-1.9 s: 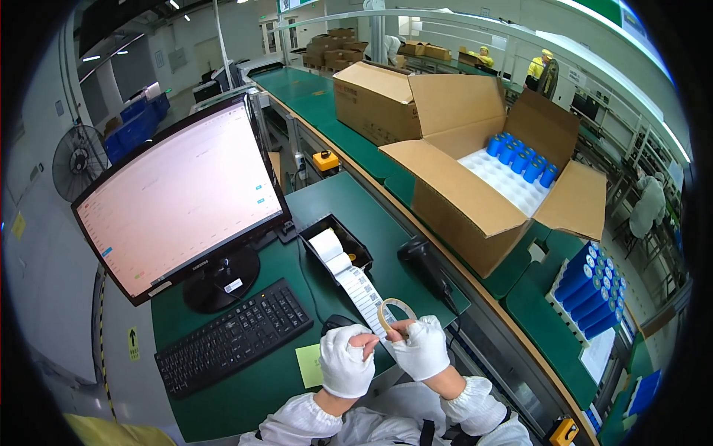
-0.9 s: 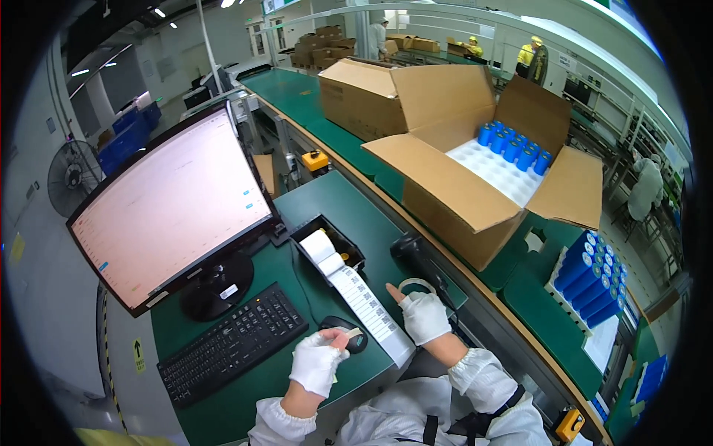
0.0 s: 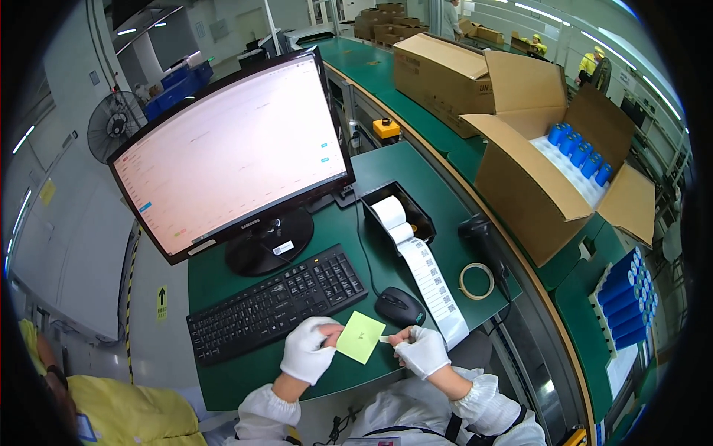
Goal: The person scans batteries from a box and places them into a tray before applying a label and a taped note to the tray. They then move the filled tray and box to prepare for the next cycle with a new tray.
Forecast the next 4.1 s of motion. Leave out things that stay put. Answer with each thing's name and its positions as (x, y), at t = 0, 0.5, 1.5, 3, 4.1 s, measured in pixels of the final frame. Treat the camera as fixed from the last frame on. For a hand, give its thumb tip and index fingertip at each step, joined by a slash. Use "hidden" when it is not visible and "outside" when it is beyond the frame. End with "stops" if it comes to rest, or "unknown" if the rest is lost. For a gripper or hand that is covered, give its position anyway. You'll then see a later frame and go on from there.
green sticky note: (360, 337) (368, 337) (370, 336) (352, 353) (342, 352)
left hand: (338, 338)/(339, 328) (375, 362)/(354, 347) (370, 357)/(385, 342) (369, 368)/(344, 328) (369, 362)/(345, 327)
right hand: (390, 339)/(392, 345) (390, 339)/(395, 344) (395, 337)/(405, 334) (376, 333)/(374, 321) (381, 333)/(369, 323)

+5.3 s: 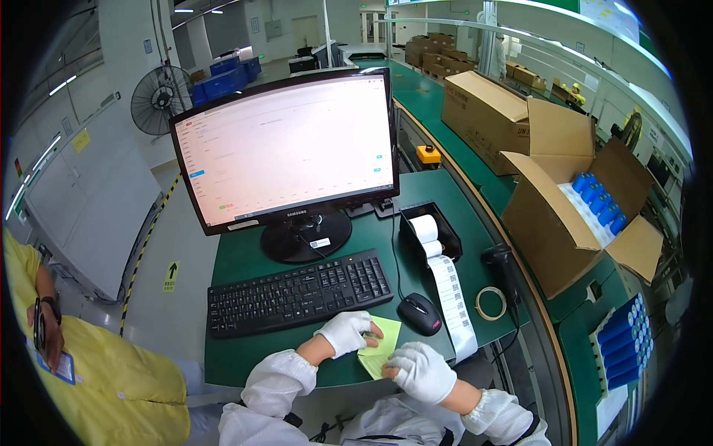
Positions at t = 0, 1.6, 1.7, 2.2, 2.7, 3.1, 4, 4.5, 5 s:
green sticky note: (377, 359) (617, 362) (617, 357) (616, 352) (619, 351) (619, 354) (631, 369) stops
green sticky note pad: (381, 339) (353, 256) stops
left hand: (376, 344)/(381, 334) (584, 358)/(590, 319) (587, 351)/(592, 310) (596, 352)/(602, 307) (598, 349)/(601, 309) (600, 350)/(603, 309) (575, 344)/(583, 323) (544, 394)/(562, 388) (542, 387)/(559, 384)
right hand: (396, 376)/(391, 370) (599, 361)/(599, 363) (601, 357)/(601, 359) (598, 354)/(599, 359) (599, 354)/(598, 360) (589, 375)/(588, 383) outside outside outside

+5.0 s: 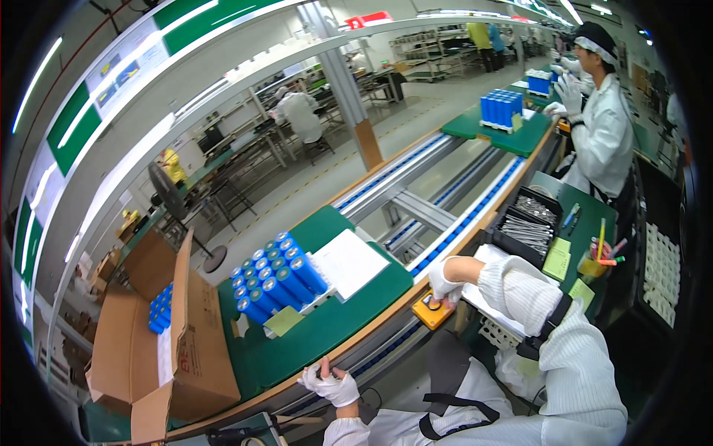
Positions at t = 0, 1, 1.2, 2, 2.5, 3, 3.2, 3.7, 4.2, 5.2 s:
open cardboard box of batteries: (162, 351) (168, 344) (175, 334) (205, 328) (223, 323) (292, 304) (296, 304) (289, 303) (290, 301) (274, 314)
closed cardboard box: (100, 390) (100, 390) (100, 390) (100, 390) (100, 390) (116, 361) (122, 361) (128, 375) (113, 377) (120, 377)
left hand: (332, 373)/(324, 361) (195, 405)/(174, 385) (203, 397)/(179, 379) (236, 376)/(221, 367) (248, 395)/(233, 377) (180, 356)/(158, 352) (179, 356)/(166, 352) (138, 416)/(131, 414) (142, 394)/(134, 385) (140, 354)/(137, 347)
right hand: (433, 306)/(444, 304) (226, 321)/(209, 307) (191, 318)/(181, 301) (239, 299)/(249, 277) (290, 312)/(292, 277) (321, 271)/(310, 243) (331, 268)/(317, 241) (323, 269)/(307, 245) (322, 271)/(309, 244) (311, 297)/(301, 261)

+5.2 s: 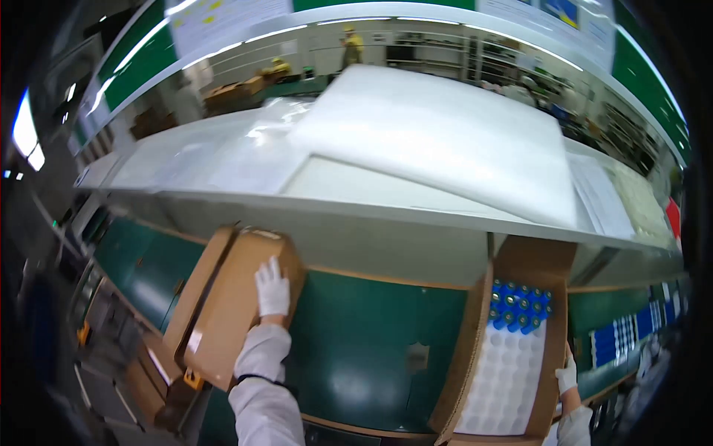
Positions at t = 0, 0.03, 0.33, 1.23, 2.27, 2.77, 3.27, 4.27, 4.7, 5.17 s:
open cardboard box of batteries: (507, 357) (504, 361) (505, 363) (548, 360) (441, 379) (389, 367) (551, 395) stops
closed cardboard box: (232, 303) (231, 304) (260, 297) (255, 311) stops
left hand: (284, 281)/(282, 266) (286, 286)/(283, 273) (287, 308)/(286, 295) (394, 401)/(385, 389) (387, 437)/(378, 432) (291, 410)/(280, 401) (441, 440)/(430, 423) (493, 406)/(497, 390) (489, 404)/(492, 388) (536, 421)/(543, 411)
right hand: (554, 376)/(564, 343) (553, 376)/(564, 344) (538, 373)/(555, 346) (526, 333)/(524, 332) (474, 396)/(480, 362) (378, 419)/(403, 387) (439, 409)/(436, 393) unknown

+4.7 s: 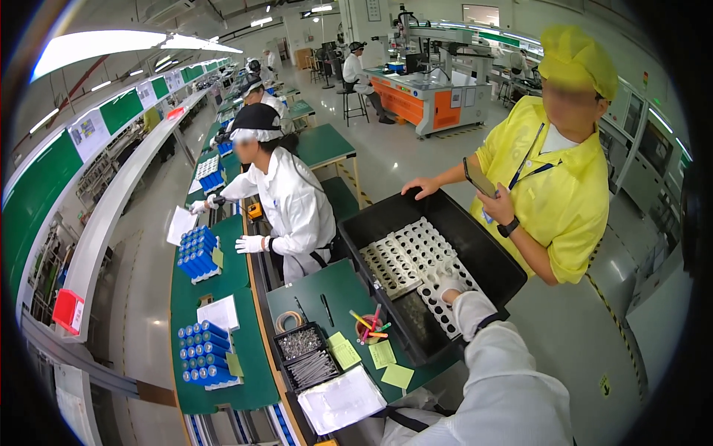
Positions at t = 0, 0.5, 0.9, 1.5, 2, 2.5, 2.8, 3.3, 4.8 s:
empty white battery tray: (451, 297) (310, 404) outside outside outside hidden hidden hidden outside
right hand: (437, 294)/(442, 277) (352, 399)/(324, 341) outside outside outside outside outside outside outside

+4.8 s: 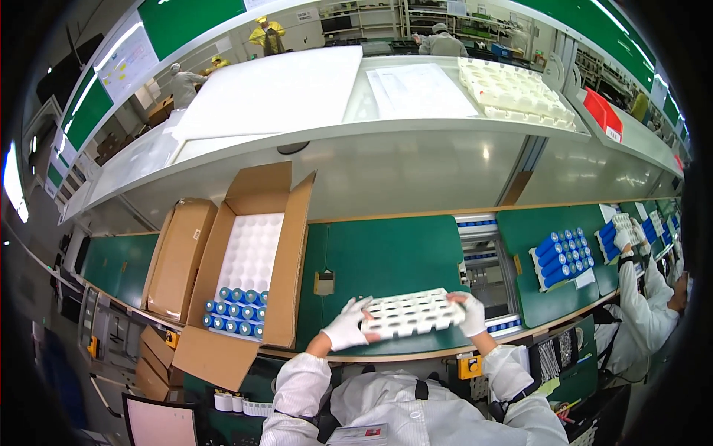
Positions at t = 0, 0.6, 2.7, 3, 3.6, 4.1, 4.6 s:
empty white battery tray: (410, 313) (369, 307) (327, 371) stops
black barcode scanner: hidden hidden (267, 368) (260, 370) (314, 385) (314, 384) (271, 347)
left hand: (377, 335)/(375, 321) (368, 326)/(360, 311) outside stops
right hand: (453, 308)/(452, 301) (414, 316)/(408, 304) (297, 424)/(279, 427) (276, 380)/(261, 372) (322, 392)/(323, 386) (323, 389)/(322, 379) (283, 352)/(271, 341)

